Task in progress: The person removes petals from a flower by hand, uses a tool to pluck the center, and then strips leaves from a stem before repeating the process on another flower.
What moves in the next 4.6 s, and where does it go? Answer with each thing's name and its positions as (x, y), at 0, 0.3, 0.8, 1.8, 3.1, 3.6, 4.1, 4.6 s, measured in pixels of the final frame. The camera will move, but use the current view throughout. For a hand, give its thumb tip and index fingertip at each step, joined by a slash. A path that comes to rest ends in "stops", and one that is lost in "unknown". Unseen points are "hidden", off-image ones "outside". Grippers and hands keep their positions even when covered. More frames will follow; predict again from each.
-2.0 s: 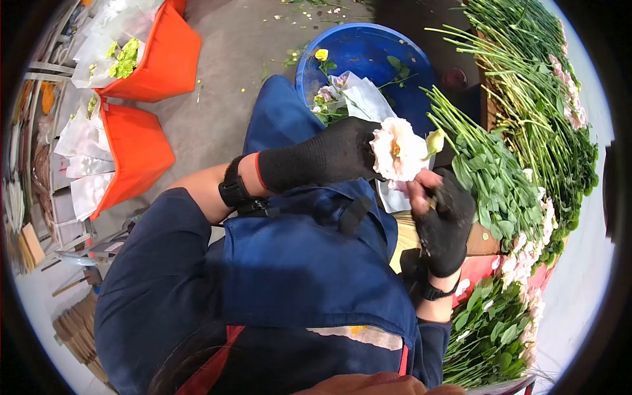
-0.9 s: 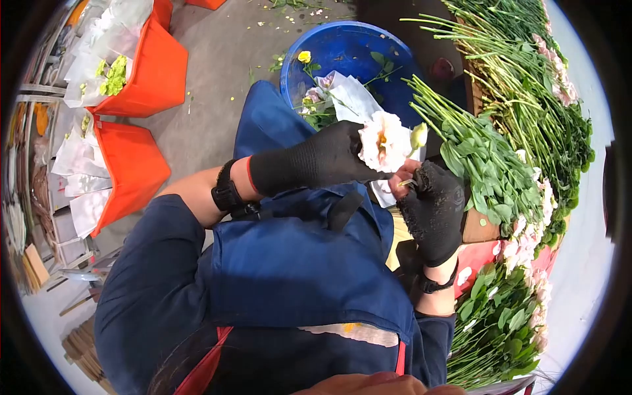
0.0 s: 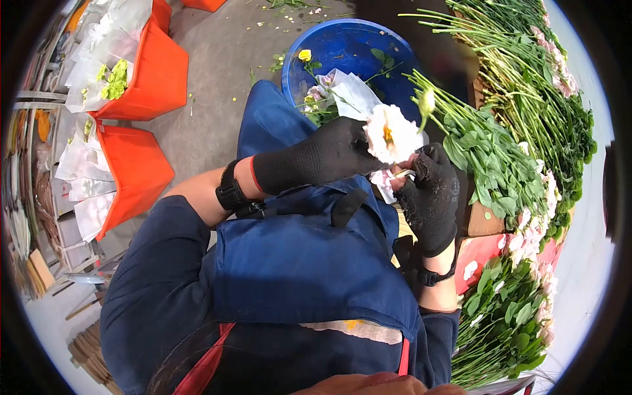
pale pink lisianthus stem with green bud: (392, 135) (388, 136) (377, 128) (385, 133) (368, 129) (368, 129) (372, 131) (364, 131)
metal tweezers: (404, 174) (411, 168) (409, 167) (408, 194) (448, 183) (425, 192) (435, 166) (409, 170)
left hand: (382, 167)/(392, 145) (378, 163)/(391, 139) (378, 163)/(385, 142) (374, 167)/(386, 132) (369, 152)/(380, 127) (372, 159)/(380, 136) (374, 162)/(386, 126) (370, 156)/(382, 137)
right hand: (393, 179)/(403, 164) (397, 173)/(404, 161) (390, 164)/(401, 159) (401, 172)/(407, 152) (433, 162)/(443, 152) (409, 173)/(419, 161) (436, 196)/(438, 164) (425, 191)/(424, 172)

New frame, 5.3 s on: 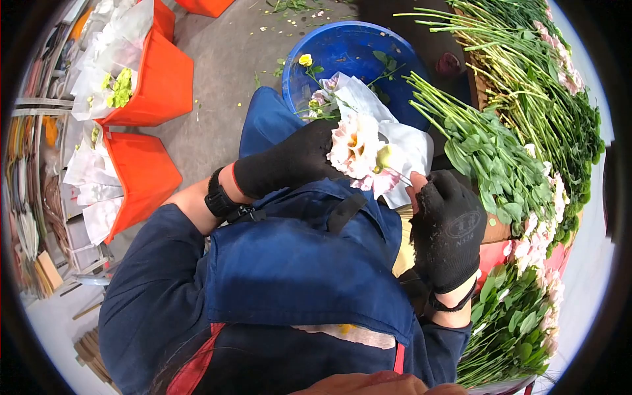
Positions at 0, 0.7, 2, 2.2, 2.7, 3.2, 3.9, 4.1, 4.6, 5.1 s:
pale pink lisianthus stem with green bud: (357, 146) (357, 143) (369, 126) (375, 119) (336, 135) (347, 112) (334, 119) (350, 134) (323, 107) (308, 104)
metal tweezers: (402, 178) (399, 181) (418, 188) (387, 177) (399, 197) (403, 185) (408, 159) (417, 153) (408, 152) (390, 151)
left hand: (358, 171)/(364, 151) (360, 172)/(373, 146) (346, 162)/(367, 153) (349, 160)/(377, 152) (356, 166)/(373, 148) (366, 150)/(374, 128) (351, 150)/(368, 126) (361, 158)/(374, 127) (330, 138)/(341, 124) (294, 131)/(305, 111)
right hand: (419, 197)/(419, 182) (420, 201)/(419, 187) (432, 214)/(433, 200) (406, 198)/(405, 187) (409, 213)/(409, 201) (411, 201)/(415, 191) (411, 169)/(413, 164) (418, 176)/(418, 171) (404, 169)/(402, 170) (383, 156)/(384, 159)

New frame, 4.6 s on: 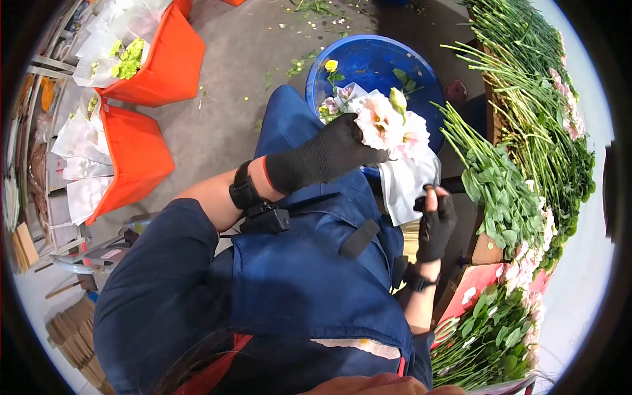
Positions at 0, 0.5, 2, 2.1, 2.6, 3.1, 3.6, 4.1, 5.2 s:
pale pink lisianthus stem with green bud: (380, 122) (339, 111) (367, 101) (368, 107) (388, 117) (378, 128) (386, 142) (417, 163) (439, 167)
metal tweezers: (436, 176) (402, 169) (457, 147) (455, 152) (440, 180) (465, 194) (471, 188) (477, 181) (460, 187)
left hand: (383, 154)/(395, 143) (346, 140)/(356, 121) (392, 134)/(402, 109) (403, 139)/(407, 115) (405, 147)/(414, 134) (410, 155)/(416, 135) (396, 173)/(406, 152) (415, 182)/(415, 155) (433, 181)/(426, 167)
right hand: (431, 191)/(427, 191) (395, 174)/(395, 177) (421, 140)/(430, 136) (421, 145)/(429, 139) (440, 175)/(430, 152) (431, 183)/(465, 158) (400, 179)/(403, 164) (466, 185)/(458, 166) (468, 212)/(471, 197)

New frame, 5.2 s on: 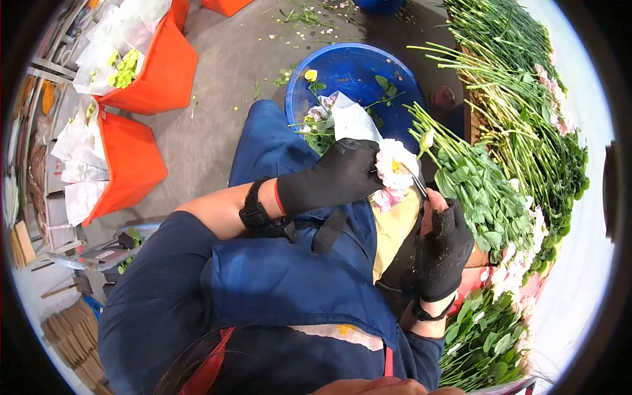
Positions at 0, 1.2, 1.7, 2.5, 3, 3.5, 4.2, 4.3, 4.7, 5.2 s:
pale pink lisianthus stem with green bud: (397, 165) (403, 171) (429, 142) (440, 137) (433, 136) (426, 140) (379, 92) (374, 83) (355, 91) (332, 116)
metal tweezers: (417, 184) (401, 209) (472, 152) (474, 145) (475, 149) (470, 162) (450, 180) (424, 174) (415, 165) (402, 154)
left hand: (390, 179)/(385, 166) (388, 184)/(389, 174) (413, 167)/(417, 158) (425, 156)/(424, 153) (411, 154)/(416, 142) (402, 155)/(406, 142) (387, 122)/(394, 118) (383, 114)/(389, 111) (379, 126)/(389, 118) (363, 147)/(373, 133)
right hand: (428, 209)/(429, 193) (401, 216)/(413, 196) (449, 157)/(439, 159) (451, 151)/(445, 150) (452, 152)/(444, 154) (450, 163)/(441, 162) (433, 172)/(432, 168) (407, 171)/(409, 165) (365, 159)/(371, 153) (364, 153)/(365, 141)

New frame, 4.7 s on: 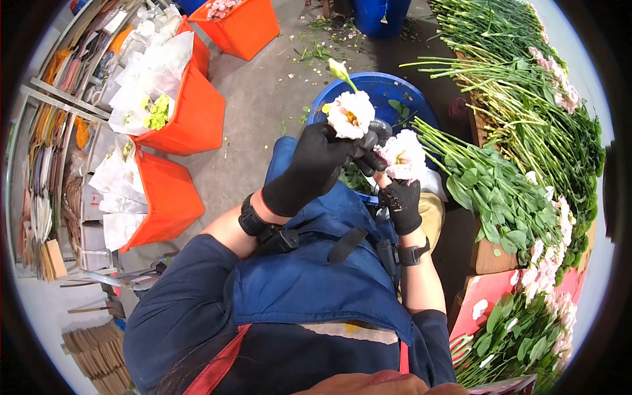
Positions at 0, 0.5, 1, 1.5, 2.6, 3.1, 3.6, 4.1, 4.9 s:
pale pink lisianthus stem with green bud: (351, 116) (337, 141) (310, 83) (299, 74) (384, 128) (385, 128) (393, 114) (387, 116) (340, 106)
metal tweezers: (418, 174) (404, 165) (391, 158) (372, 140) hidden hidden (439, 167) (476, 171) (429, 167)
pink flower head: hidden hidden hidden hidden hidden hidden (411, 161) (445, 171) (409, 165)
left hand: (363, 139)/(375, 131) (352, 158)/(364, 147) (322, 98)/(337, 89) (315, 88)/(329, 80) (368, 144)/(366, 130) (356, 142)/(365, 125) (354, 155)/(349, 118) (380, 155)/(381, 146) (360, 118)/(366, 104)
right hand: (374, 176)/(380, 170) (376, 172)/(376, 161) (371, 159)/(368, 156) (357, 156)/(361, 140) (371, 139)/(395, 104) (385, 155)/(396, 133) (406, 156)/(411, 152) (448, 164)/(452, 159) (406, 167)/(407, 158)

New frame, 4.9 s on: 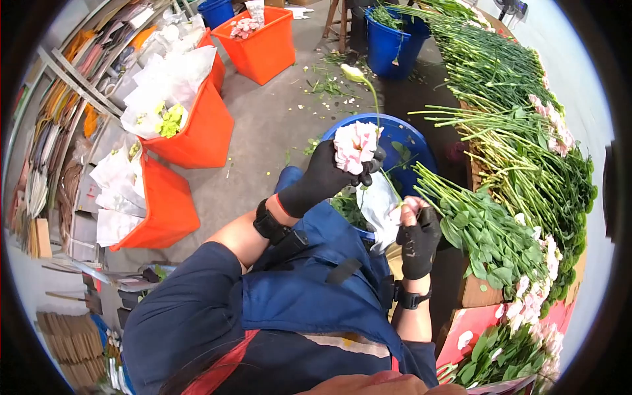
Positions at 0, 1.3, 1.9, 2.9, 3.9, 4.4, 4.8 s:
pale pink lisianthus stem with green bud: (357, 148) (441, 86) (577, 165) hidden hidden hidden hidden
metal tweezers: (427, 208) (404, 176) (503, 209) hidden hidden (498, 223) (463, 205)
leafy pink lisianthus stem: hidden hidden hidden hidden (521, 253) (546, 181) (393, 83)
left hand: (372, 161)/(378, 149) (372, 175)/(368, 127) (447, 152)/(452, 145) (494, 223)/(493, 212) (490, 234)/(495, 224) (437, 195)/(444, 175) (391, 127)/(398, 110)
right hand: (406, 206)/(407, 199) (385, 171)/(383, 169) (485, 219)/(478, 204) (445, 280)/(439, 271) (521, 270)/(516, 262) (489, 202)/(482, 214) (373, 172)/(374, 174)

